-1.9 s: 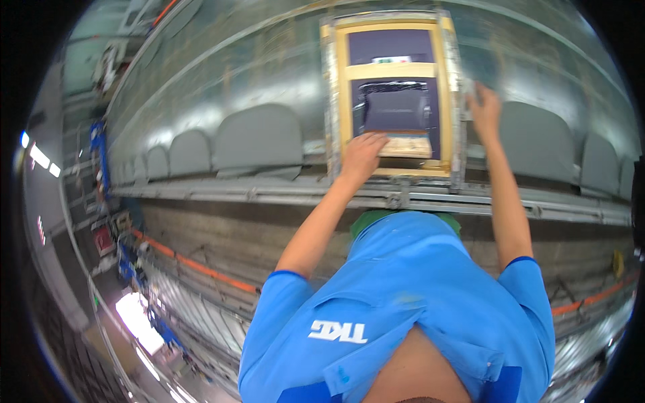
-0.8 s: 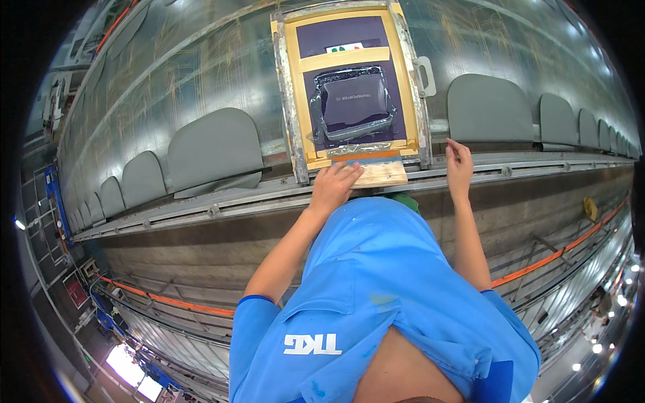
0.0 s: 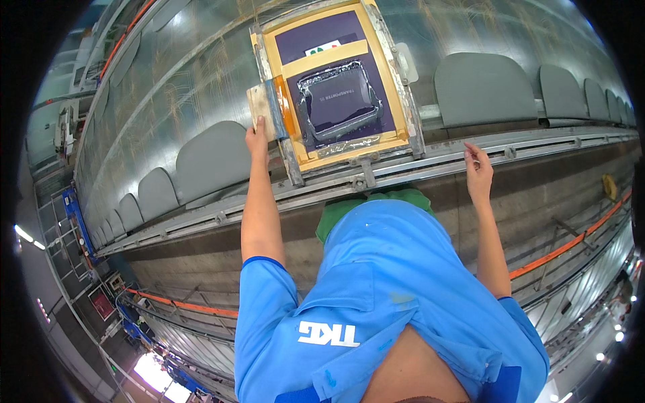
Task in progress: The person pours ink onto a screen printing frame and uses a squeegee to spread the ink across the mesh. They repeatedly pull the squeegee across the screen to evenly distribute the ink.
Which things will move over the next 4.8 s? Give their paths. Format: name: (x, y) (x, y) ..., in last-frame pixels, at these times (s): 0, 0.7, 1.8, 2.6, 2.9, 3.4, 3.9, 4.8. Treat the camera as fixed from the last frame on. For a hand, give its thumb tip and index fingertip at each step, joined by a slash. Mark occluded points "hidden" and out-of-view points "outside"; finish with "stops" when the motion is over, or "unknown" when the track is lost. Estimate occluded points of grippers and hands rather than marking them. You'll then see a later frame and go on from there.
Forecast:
screen printing frame with purple mesh: (334, 86) (334, 86) (334, 86) (334, 86) (334, 86) (342, 81) (339, 76) (227, 121)
wooden squeegee with orange blade: (270, 111) (275, 109) (275, 109) (275, 109) (275, 109) (275, 109) (266, 114) (178, 178)
left hand: (261, 116)/(263, 123) (204, 190)/(205, 191) (215, 200)/(211, 207) (226, 198)/(224, 198) (253, 192)/(250, 190) (261, 133)/(258, 133) (264, 137)/(266, 131) (192, 198)/(189, 188)
right hand: (467, 152)/(465, 143) (259, 208)/(256, 201) (264, 195)/(276, 189) (274, 188)/(273, 179) (423, 71)/(423, 65) (411, 50)/(408, 44) (413, 34)/(409, 32) (270, 83)/(271, 80)

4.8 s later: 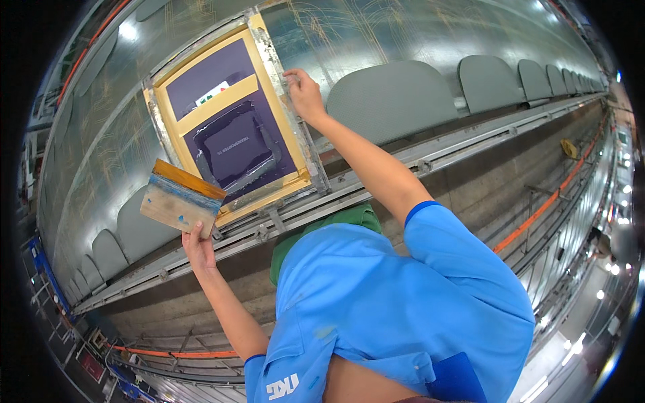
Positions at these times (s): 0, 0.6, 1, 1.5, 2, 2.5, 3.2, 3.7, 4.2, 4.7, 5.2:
screen printing frame with purple mesh: (230, 126) (236, 128) (238, 128) (230, 128) (230, 128) (237, 124) (246, 121) (245, 124) (239, 126) (239, 126) (229, 128)
wooden squeegee with orange blade: (182, 198) (224, 184) (252, 204) (228, 131) (247, 182) (251, 187) (272, 180) (264, 196) (241, 124) (258, 172) (246, 186)
left hand: (197, 223)/(188, 211) (218, 215)/(211, 194) (245, 224)/(246, 201) (214, 150)/(219, 132) (235, 195)/(239, 178) (242, 207)/(243, 187) (255, 208)/(254, 187) (248, 216)/(254, 198) (227, 141)/(231, 126) (244, 188)/(249, 172) (241, 208)/(239, 187)
right hand: (289, 79)/(287, 77) (294, 79)/(293, 76) (299, 77)/(299, 74) (263, 116)/(260, 100) (281, 183)/(273, 166) (296, 68)/(298, 63) (304, 82)/(304, 80) (305, 79)/(306, 77) (268, 127)/(263, 111) (297, 134)/(302, 121) (288, 69)/(289, 66)

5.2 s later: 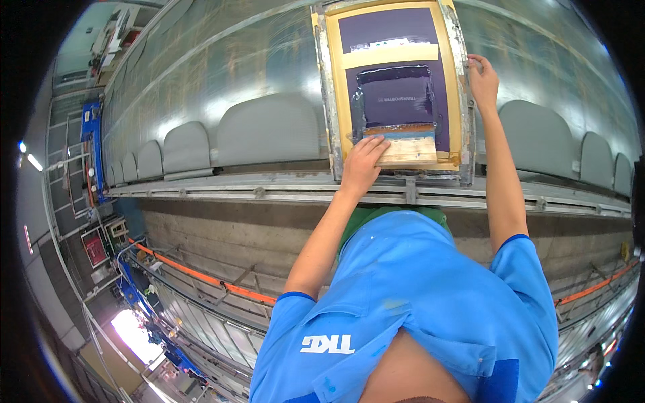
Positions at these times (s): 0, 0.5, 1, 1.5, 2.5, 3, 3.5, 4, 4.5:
screen printing frame with purple mesh: (393, 83) (287, 93) (289, 100) (283, 98) (271, 90) (206, 116) (208, 120) stops
wooden squeegee with orange blade: (400, 145) (296, 147) (287, 166) (283, 100) (275, 147) (212, 156) (195, 155) (204, 176) (191, 158)
left hand: (372, 164)/(384, 143) (276, 167)/(281, 147) (269, 176)/(277, 160) (264, 111)/(272, 98) (258, 164)/(261, 147) (201, 171)/(202, 156) (188, 170)/(187, 156) (195, 188)/(195, 174) (183, 172)/(181, 158)
right hand: (467, 60)/(466, 57) (355, 70)/(357, 66) (353, 74)/(356, 70) (300, 106)/(300, 93) (334, 51)/(337, 46) (240, 89)/(244, 85) (242, 93)/(246, 88) stops

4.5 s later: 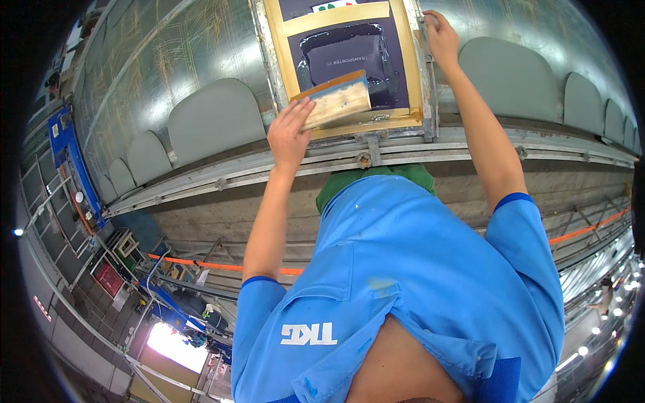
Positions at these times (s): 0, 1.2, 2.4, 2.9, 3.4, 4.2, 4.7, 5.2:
screen printing frame with purple mesh: (343, 48) (342, 46) (340, 43) (234, 73) (239, 75) stops
wooden squeegee with orange blade: (333, 101) (347, 70) (353, 108) (244, 126) (245, 138) (228, 80) (248, 128) (224, 138)
left hand: (306, 127)/(313, 102) (320, 87)/(328, 66) (326, 127)/(336, 103) (226, 149)/(229, 130) (227, 159)/(230, 141) (214, 96)/(218, 80) (224, 146)/(230, 128) (208, 146)/(212, 132)
right hand: (426, 17)/(426, 13) (419, 20)/(424, 6) (423, 3)/(422, 0) (286, 35)/(287, 31) (288, 35)/(290, 31) (248, 82)/(243, 70) (269, 140)/(267, 119) (361, 140)/(362, 130)

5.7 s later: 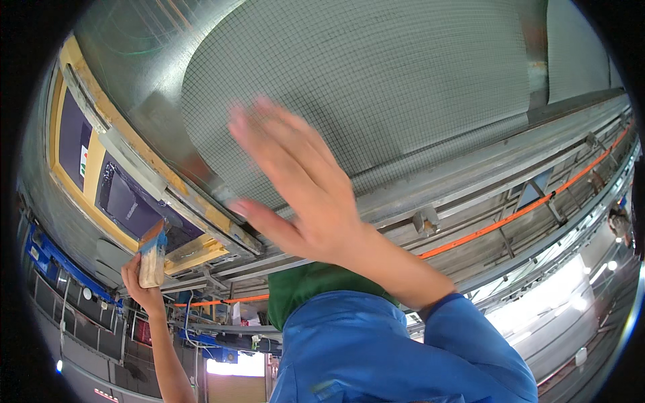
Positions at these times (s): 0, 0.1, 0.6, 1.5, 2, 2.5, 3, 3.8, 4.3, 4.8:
screen printing frame with purple mesh: (121, 181) (121, 181) (121, 181) (135, 173) (138, 168) (128, 175) (112, 198) (115, 206) (113, 224) (113, 224)
wooden squeegee with orange blade: (152, 256) (153, 256) (156, 257) (186, 243) (204, 266) (128, 214) (144, 254) (149, 254) (110, 227) (151, 249)
left hand: (146, 267)/(138, 256) (147, 267)/(139, 256) (151, 267)/(141, 254) (180, 267)/(169, 253) (199, 274)/(192, 266) (138, 229)/(120, 223) (154, 266)/(139, 263) (151, 266)/(141, 261) (114, 231)/(105, 224) (150, 253)/(144, 246)
right hand: (245, 205)/(241, 129) (205, 178)/(212, 68) (175, 83)/outside (145, 89)/(147, 70) (127, 85)/(171, 28) (113, 80)/(122, 64) (98, 156)/(102, 141) (111, 182)/(112, 171) (113, 228)/(101, 217) (165, 257)/(153, 246)

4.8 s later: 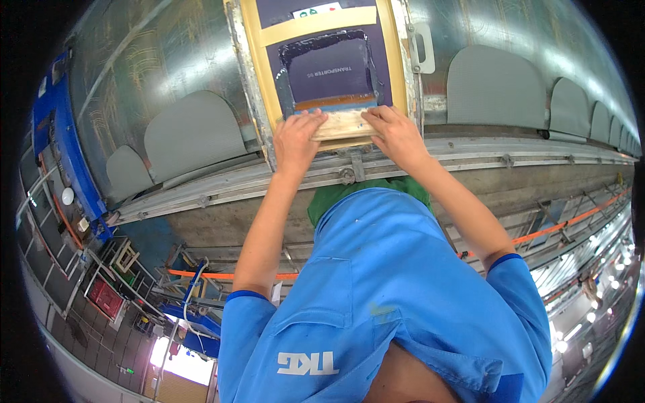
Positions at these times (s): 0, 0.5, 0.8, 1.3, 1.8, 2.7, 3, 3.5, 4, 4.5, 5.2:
screen printing frame with purple mesh: (322, 52) (323, 50) (310, 46) (192, 97) (181, 107) (172, 110) (172, 110) (185, 100) (144, 121) (118, 150) (118, 153)
wooden squeegee with orange blade: (341, 120) (342, 118) (335, 124) (210, 153) (198, 180) (181, 143) (180, 118) (197, 154) (164, 170) (139, 183) (121, 157)
left hand: (310, 133)/(323, 115) (315, 136)/(325, 117) (309, 143)/(314, 123) (197, 173)/(196, 156) (183, 192)/(185, 179) (171, 152)/(171, 138) (168, 133)/(170, 119) (189, 171)/(186, 154) (162, 188)/(154, 174) (136, 200)/(131, 187) (117, 170)/(114, 159)
right hand: (371, 136)/(366, 114) (415, 21)/(414, 16) (414, 4)/outside (240, 55)/(241, 49) (222, 62)/(224, 54) (201, 142)/(190, 128) (198, 121)/(190, 107) (231, 60)/(239, 49) (164, 83)/(167, 73) (128, 128)/(129, 122) (120, 150)/(117, 135)

